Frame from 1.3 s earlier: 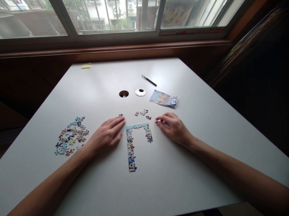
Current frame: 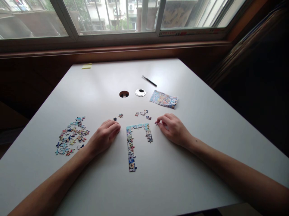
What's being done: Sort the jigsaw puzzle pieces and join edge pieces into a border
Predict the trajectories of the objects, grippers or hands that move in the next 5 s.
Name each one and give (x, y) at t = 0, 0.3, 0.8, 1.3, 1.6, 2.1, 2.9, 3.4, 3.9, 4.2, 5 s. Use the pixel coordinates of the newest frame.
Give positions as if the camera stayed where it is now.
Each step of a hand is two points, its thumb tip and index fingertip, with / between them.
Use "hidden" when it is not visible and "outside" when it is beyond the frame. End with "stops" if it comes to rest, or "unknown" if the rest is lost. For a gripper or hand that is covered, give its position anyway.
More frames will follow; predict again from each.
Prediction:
dark blue and tan jigsaw piece: hidden (120, 127) (119, 125) (120, 132) (120, 132) (116, 124) (118, 128) stops
left hand: (118, 130)/(120, 132) (118, 130)/(121, 129) (116, 128)/(118, 126) (117, 136)/(118, 133) (118, 137)/(119, 135) (114, 127)/(115, 125) (117, 128)/(118, 129) (116, 129)/(117, 129) (114, 125)/(119, 121) (112, 123)/(116, 122) (111, 123)/(111, 122)

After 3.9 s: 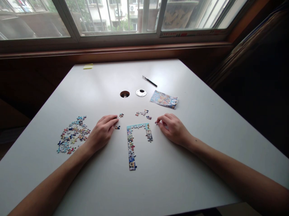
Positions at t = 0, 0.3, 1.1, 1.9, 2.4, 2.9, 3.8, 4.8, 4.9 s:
dark multicoloured jigsaw piece: (115, 120) (115, 121) (113, 121) (123, 120) (124, 122) (122, 120) stops
left hand: (115, 124)/(120, 121) (113, 122)/(117, 122) (112, 122)/(112, 121) (115, 127)/(123, 121) (114, 129)/(123, 124) (114, 126)/(122, 121) stops
right hand: (160, 123)/(158, 124) (160, 123)/(158, 124) (160, 124)/(158, 124) (160, 124)/(158, 124) (160, 124)/(158, 124) (160, 124)/(158, 124) (160, 123)/(158, 124) (158, 120)/(156, 119) (154, 117)/(152, 117)

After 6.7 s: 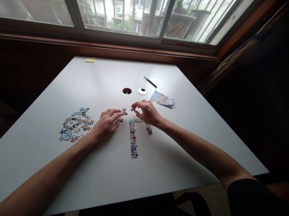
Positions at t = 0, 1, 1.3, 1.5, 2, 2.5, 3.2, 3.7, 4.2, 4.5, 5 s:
pink and pale patterned jigsaw edge piece: (133, 109) (153, 129) (151, 135) stops
left hand: (120, 119)/(125, 115) (120, 120)/(125, 115) (120, 120)/(125, 116) (120, 120)/(125, 116) (120, 120)/(125, 116) (146, 134)/(150, 133) (145, 134)/(151, 135) (145, 134)/(152, 136) (144, 134)/(151, 134) (146, 131)/(151, 131) (121, 121)/(120, 122)
right hand: (137, 111)/(132, 109) (158, 129)/(154, 130) (157, 138)/(154, 139) (156, 138)/(153, 139) (156, 138)/(152, 139) (155, 137)/(153, 138) (156, 137)/(152, 137) (157, 138)/(152, 137) (158, 136)/(153, 137) (157, 135)/(153, 136) (167, 124)/(166, 124)

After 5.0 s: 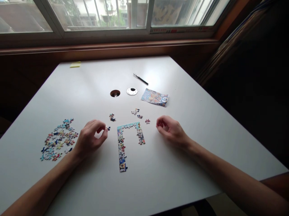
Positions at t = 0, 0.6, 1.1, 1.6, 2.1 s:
right hand: (159, 127)/(158, 127) (158, 127)/(158, 127) (156, 127)/(154, 127) (150, 122)/(149, 123) (140, 115)/(140, 115)

